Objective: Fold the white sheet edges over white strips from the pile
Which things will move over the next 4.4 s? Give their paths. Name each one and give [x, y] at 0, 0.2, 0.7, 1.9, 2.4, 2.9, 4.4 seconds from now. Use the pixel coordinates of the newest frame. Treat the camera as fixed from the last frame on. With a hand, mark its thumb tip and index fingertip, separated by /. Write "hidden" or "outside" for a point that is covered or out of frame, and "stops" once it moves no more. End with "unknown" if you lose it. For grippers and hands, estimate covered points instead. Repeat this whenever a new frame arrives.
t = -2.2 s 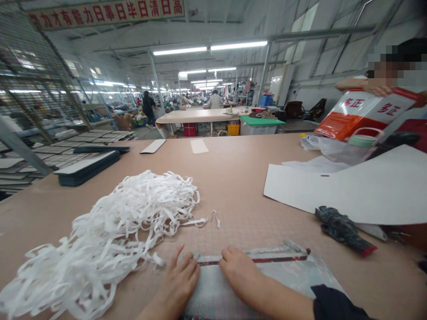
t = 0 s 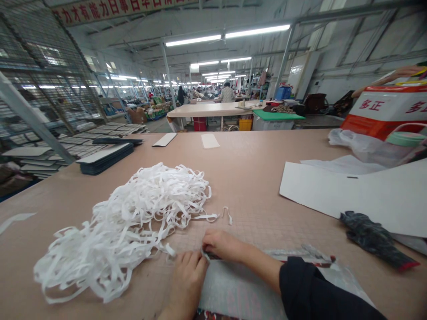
translucent white sheet: [267, 289] [265, 287] [273, 295] [314, 310] [347, 307] [367, 311] [227, 292]
left hand: [203, 265]/[207, 265] [201, 269]/[208, 257] [203, 264]/[211, 257] unknown
right hand: [208, 248]/[204, 254] [206, 250]/[203, 253] [209, 243]/[205, 243] [298, 275]/[289, 270] [309, 295]/[295, 280] [324, 253]/[312, 254] [209, 241]/[204, 247]

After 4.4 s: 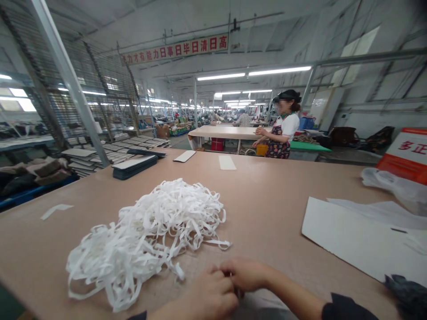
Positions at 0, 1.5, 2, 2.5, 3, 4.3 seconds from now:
translucent white sheet: [260, 307] [296, 319] stops
white fabric strip: hidden hidden [265, 204] [319, 223] [284, 268] outside
left hand: [230, 303]/[230, 292] [197, 223]/[202, 203] [189, 215]/[185, 202] [196, 222]/[201, 211] [279, 252]/[277, 258] [226, 293]/[222, 293]
right hand: [224, 269]/[218, 274] [226, 217]/[223, 213] [277, 199]/[278, 202] [319, 219]/[317, 216] [293, 285]/[296, 297] outside

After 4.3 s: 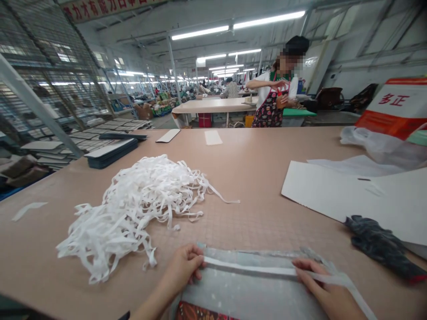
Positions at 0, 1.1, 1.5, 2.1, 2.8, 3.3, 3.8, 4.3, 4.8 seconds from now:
translucent white sheet: [257, 289] [257, 289] [257, 289] [257, 289] [257, 289] [257, 289] [324, 281] [377, 292] [383, 294]
white fabric strip: [267, 270] [262, 257] [261, 255] [256, 255] [271, 253] [270, 250] [261, 251] [280, 254] [284, 254]
left hand: [205, 258]/[202, 258] [200, 252]/[206, 253] [200, 268]/[222, 255] [238, 261]/[248, 255] [268, 266]/[279, 266] [276, 266]/[289, 261] unknown
right hand: [297, 271]/[293, 267] [296, 263]/[292, 264] [298, 263]/[293, 265] [299, 260]/[294, 263] [346, 265]/[338, 260] [341, 266]/[330, 261] [358, 282]/[343, 277] [364, 280]/[358, 277] [352, 267]/[340, 250]

